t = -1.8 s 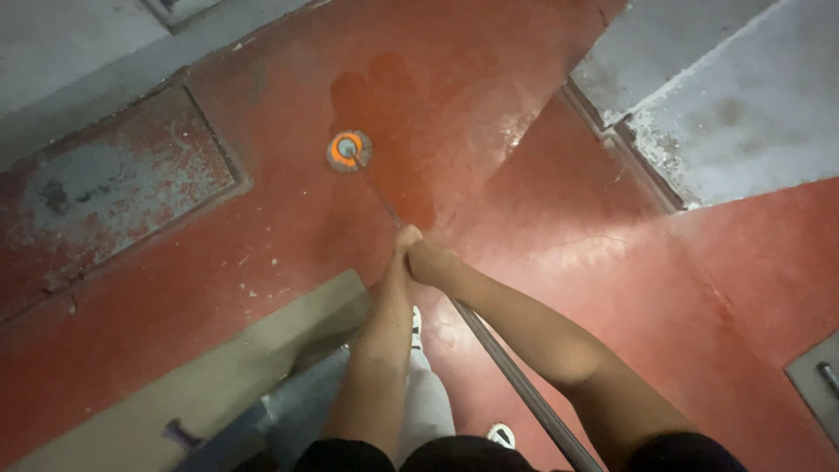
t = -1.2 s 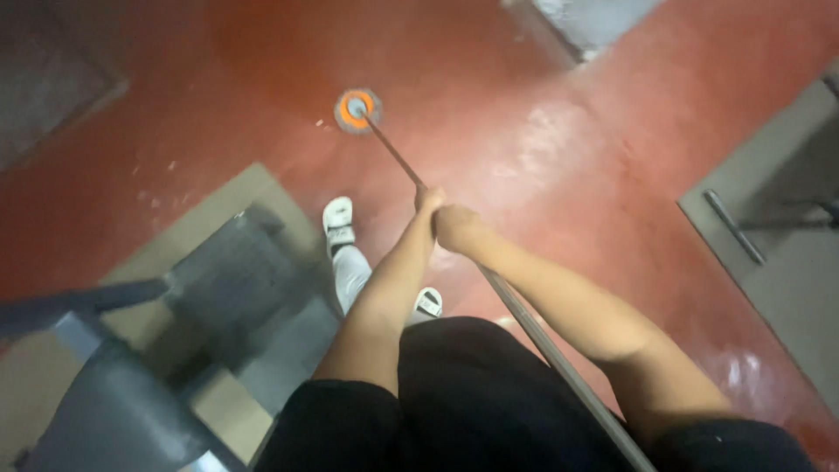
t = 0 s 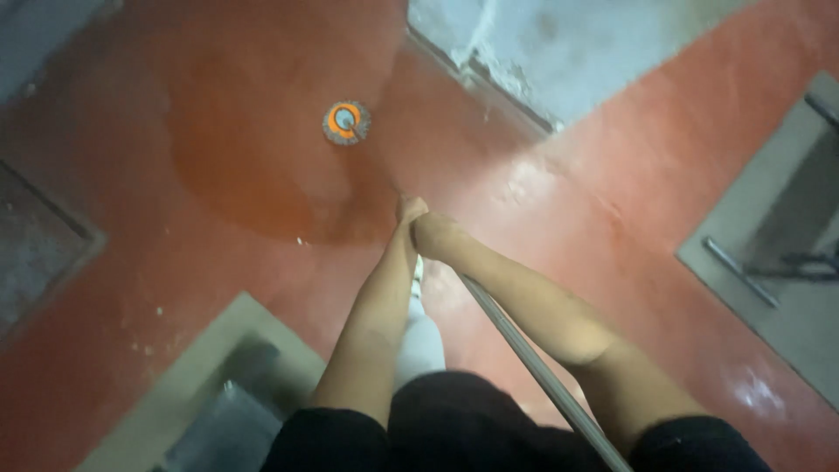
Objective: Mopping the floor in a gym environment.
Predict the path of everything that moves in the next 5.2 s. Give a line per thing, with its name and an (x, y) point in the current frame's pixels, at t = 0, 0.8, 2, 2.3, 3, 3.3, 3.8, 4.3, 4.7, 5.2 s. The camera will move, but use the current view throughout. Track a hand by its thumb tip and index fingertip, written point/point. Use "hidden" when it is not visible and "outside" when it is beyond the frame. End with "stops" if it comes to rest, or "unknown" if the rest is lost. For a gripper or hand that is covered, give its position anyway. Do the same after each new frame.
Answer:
spin mop with orange round head and metal handle: (346, 123) (323, 75) (401, 178) (381, 148) (351, 76) (344, 53) (388, 89) (443, 176) (432, 176) (390, 114)
left hand: (419, 194)/(407, 174) (419, 178)/(401, 165) (465, 249)/(456, 243) (455, 240)/(448, 231) (432, 172)/(430, 167) (432, 158)/(429, 155) (467, 172)/(458, 166) (510, 244)/(497, 234) (500, 236)/(488, 230) (458, 183)/(445, 173)
right hand: (422, 241)/(424, 242) (410, 186)/(413, 188) (477, 318)/(477, 313) (462, 280)/(464, 278) (433, 195)/(436, 193) (429, 170)/(435, 174) (473, 206)/(479, 210) (550, 309)/(547, 309) (527, 299)/(526, 300) (479, 221)/(482, 221)

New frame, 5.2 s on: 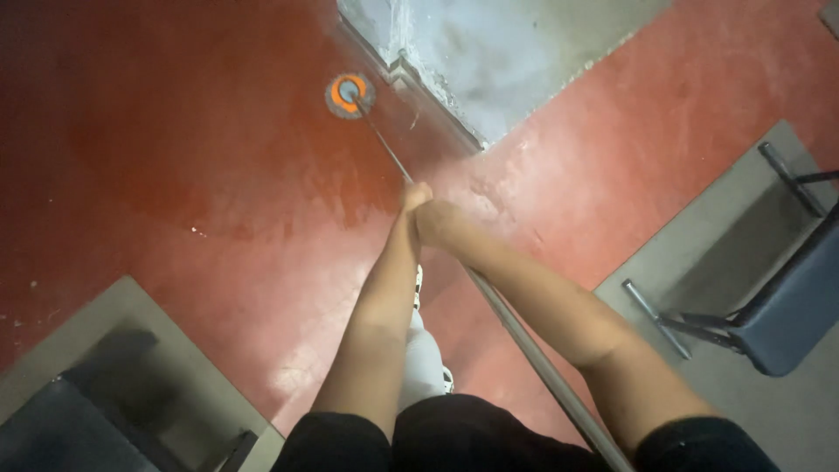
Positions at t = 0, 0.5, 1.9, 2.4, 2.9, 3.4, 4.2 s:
spin mop with orange round head and metal handle: (350, 96) (332, 62) (402, 139) (388, 106) (391, 160) (382, 227) (308, 116)
left hand: (422, 177)/(411, 165) (413, 168)/(411, 161) (467, 224)/(448, 204) (459, 192)/(446, 184) (458, 231)/(450, 216) (449, 284)/(435, 272) (387, 181)/(380, 173)
right hand: (423, 221)/(427, 222) (411, 194)/(417, 194) (473, 277)/(476, 274) (463, 240)/(467, 241) (472, 291)/(472, 288) (466, 356)/(468, 351) (388, 226)/(393, 226)

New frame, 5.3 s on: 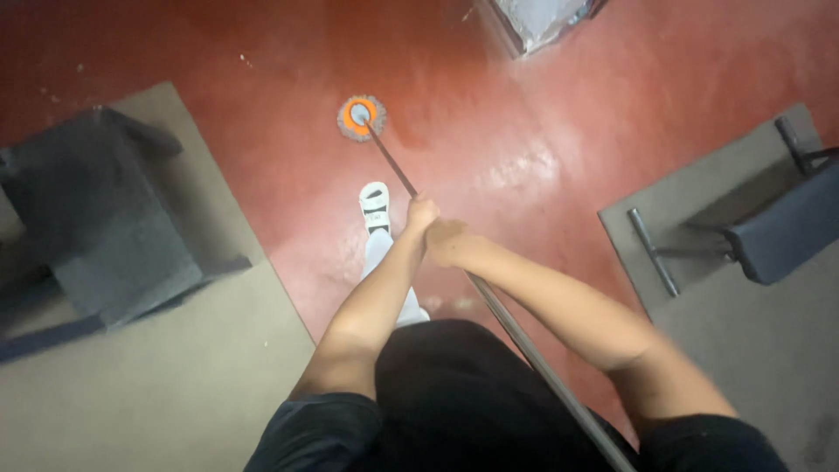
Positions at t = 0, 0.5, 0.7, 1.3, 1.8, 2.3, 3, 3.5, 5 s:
spin mop with orange round head and metal handle: (362, 118) (357, 123) (339, 87) (314, 17) (328, 62) (342, 156) (316, 95) (295, 44) outside
left hand: (432, 196)/(430, 195) (431, 205)/(428, 195) (408, 178)/(406, 166) (387, 122)/(375, 105) (409, 165)/(417, 167) (424, 247)/(427, 252) (390, 183)/(394, 189) (358, 148)/(348, 134) outside
right hand: (436, 242)/(440, 241) (436, 256)/(435, 254) (399, 221)/(405, 221) (371, 138)/(379, 146) (395, 194)/(394, 181) (418, 302)/(417, 297) (374, 230)/(375, 229) (339, 173)/(340, 176) outside

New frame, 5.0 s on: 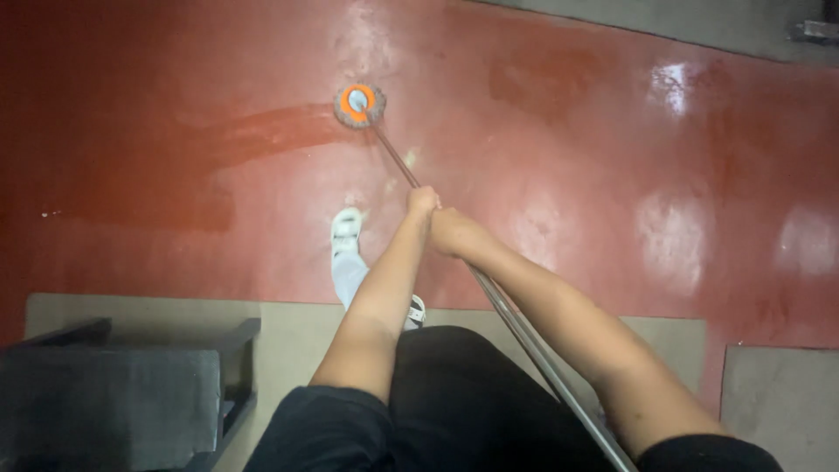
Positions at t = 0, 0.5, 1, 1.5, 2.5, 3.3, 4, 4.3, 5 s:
spin mop with orange round head and metal handle: (359, 105) (233, 112) (255, 124) (258, 185) (305, 180) (309, 118) (306, 276) (313, 262) (356, 125)
left hand: (433, 189)/(438, 193) (326, 199)/(330, 205) (329, 207)/(332, 213) (325, 253)/(326, 250) (349, 253)/(348, 249) (356, 205)/(356, 207) (335, 353)/(345, 339) (356, 337)/(357, 331) (389, 200)/(391, 194)
right hand: (418, 231)/(434, 236) (262, 228)/(278, 230) (259, 223)/(272, 226) (262, 297)/(275, 299) (289, 292)/(303, 292) (288, 221)/(298, 225) (277, 415)/(284, 412) (284, 404)/(291, 401) (361, 230)/(366, 233)

